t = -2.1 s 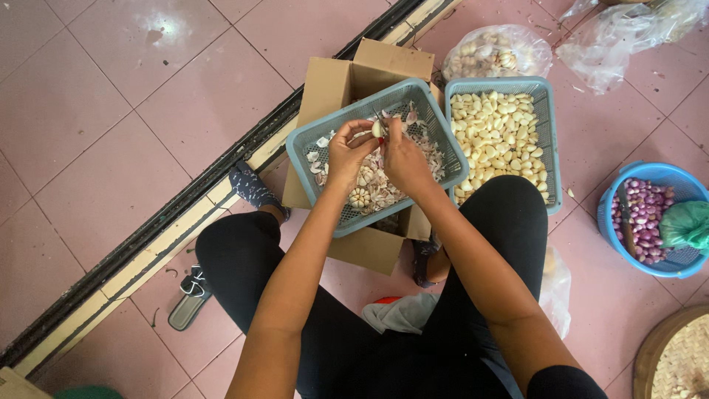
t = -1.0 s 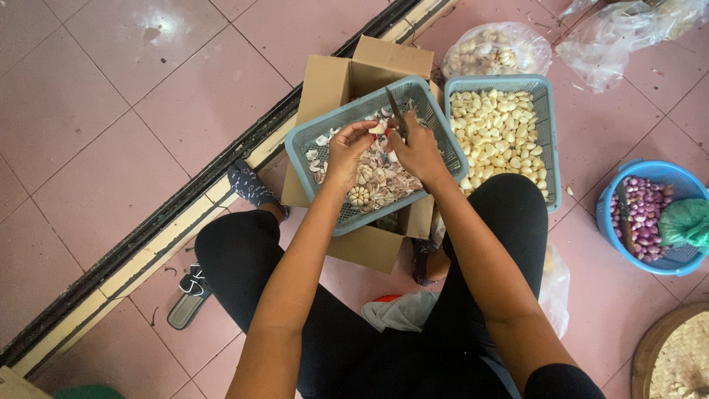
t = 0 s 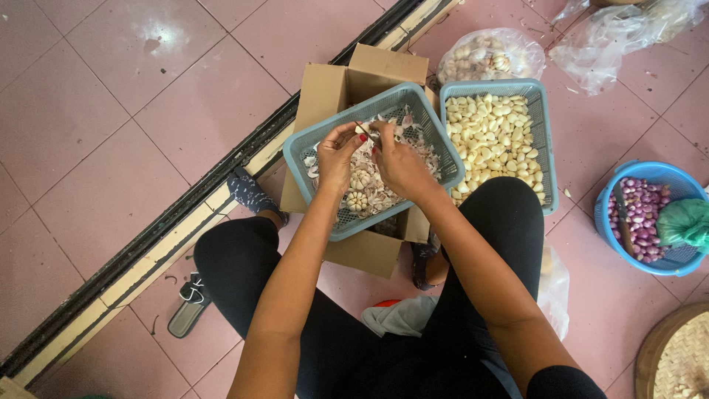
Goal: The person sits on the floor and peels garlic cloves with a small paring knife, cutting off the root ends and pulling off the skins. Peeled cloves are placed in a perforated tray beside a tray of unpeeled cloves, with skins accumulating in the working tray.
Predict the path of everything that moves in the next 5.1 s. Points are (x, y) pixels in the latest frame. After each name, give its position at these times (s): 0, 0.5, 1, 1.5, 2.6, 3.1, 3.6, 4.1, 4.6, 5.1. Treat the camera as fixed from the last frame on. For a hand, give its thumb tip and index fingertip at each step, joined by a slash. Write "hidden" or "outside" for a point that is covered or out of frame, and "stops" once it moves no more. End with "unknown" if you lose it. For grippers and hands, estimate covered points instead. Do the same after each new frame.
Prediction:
small paring knife: (370, 135) (374, 134) (375, 138) (377, 137) hidden hidden hidden hidden (389, 111) (391, 111)
garlic clove: (362, 131) (362, 132) (361, 132) (360, 132) (357, 136) (373, 145) hidden hidden hidden hidden
garlic clove: hidden hidden hidden hidden hidden hidden (390, 159) (379, 147) (367, 133) (371, 110)
left hand: (365, 138)/(359, 124) (364, 138)/(360, 127) (360, 138)/(357, 129) (357, 139)/(357, 129) (352, 140)/(353, 131) (364, 148)/(367, 137) (371, 153)/(375, 144) (385, 177)/(397, 158) (377, 141)/(371, 122) (373, 116)/(368, 96)
right hand: (373, 150)/(376, 126) (375, 151)/(377, 126) (378, 154)/(380, 128) (378, 154)/(378, 128) (379, 154)/(376, 131) (379, 157)/(390, 133) (475, 129)/(490, 116) (430, 126)/(444, 99) (378, 120)/(393, 115) (378, 97)/(374, 101)

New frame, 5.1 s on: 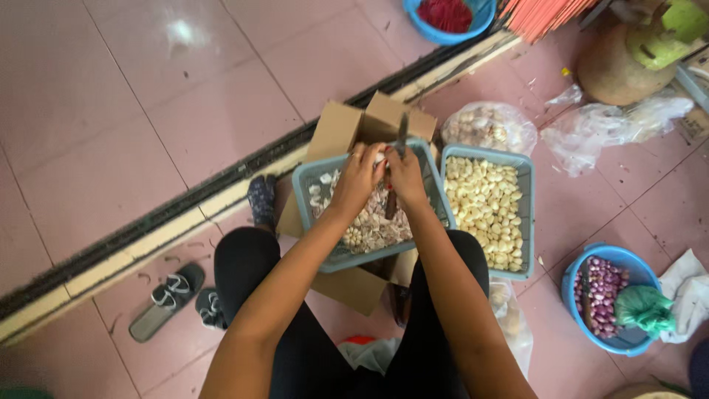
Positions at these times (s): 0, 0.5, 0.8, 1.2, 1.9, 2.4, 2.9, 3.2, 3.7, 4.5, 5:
small paring knife: (398, 161) (394, 183) (392, 189) (393, 182) (404, 169) (391, 159) (388, 159) (392, 172) (398, 178) (396, 170) (383, 162)
garlic clove: (380, 156) (380, 169) (376, 174) (367, 166) (348, 151) (372, 153) (375, 158) (381, 163) (377, 161) (377, 158) (372, 157)
left hand: (382, 164)/(382, 146) (378, 168)/(378, 162) (372, 173)/(375, 168) (358, 155)/(374, 159) (350, 152)/(353, 145) (371, 161)/(370, 148) (377, 165)/(375, 155) (382, 170)/(381, 161) (376, 165)/(375, 157) (377, 167)/(374, 151) (375, 166)/(371, 152)
right hand: (389, 146)/(384, 149) (389, 162)/(384, 168) (384, 168)/(382, 173) (385, 167)/(382, 168) (386, 177)/(400, 169) (389, 175)/(392, 148) (385, 170)/(394, 146) (381, 171)/(386, 161) (385, 175)/(386, 162) (390, 183)/(408, 159) (386, 176)/(390, 160)

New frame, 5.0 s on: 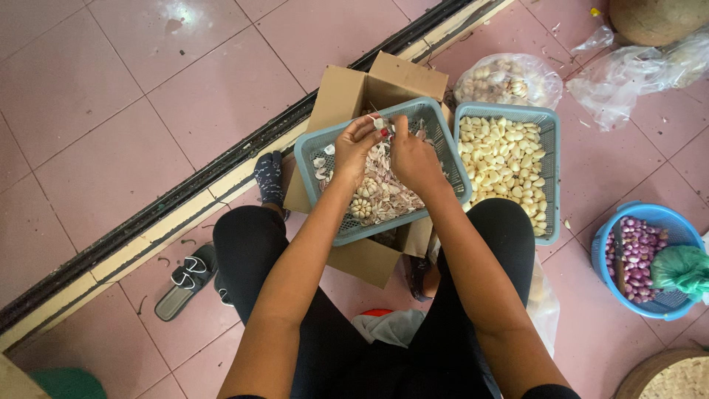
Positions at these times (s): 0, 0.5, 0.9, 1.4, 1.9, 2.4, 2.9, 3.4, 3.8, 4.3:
small paring knife: (390, 126) (382, 119) (389, 118) (390, 121) (390, 124) (390, 123) (395, 120) (404, 118) (399, 122) (394, 127)
left hand: (382, 133)/(377, 118) (380, 132)/(375, 119) (381, 131)/(378, 118) (370, 120)/(382, 108) (381, 126)/(384, 110) (381, 128)/(386, 114) (383, 131)/(386, 118) (389, 135)/(390, 123) (376, 125)/(380, 116) (377, 129)/(378, 119)
right hand: (394, 142)/(397, 123) (395, 141)/(392, 126) (395, 138)/(396, 122) (414, 139)/(418, 131) (390, 143)/(394, 118) (393, 142)/(394, 121) (400, 137)/(405, 126) (410, 142)/(412, 118) (423, 146)/(431, 119) (396, 143)/(399, 124)

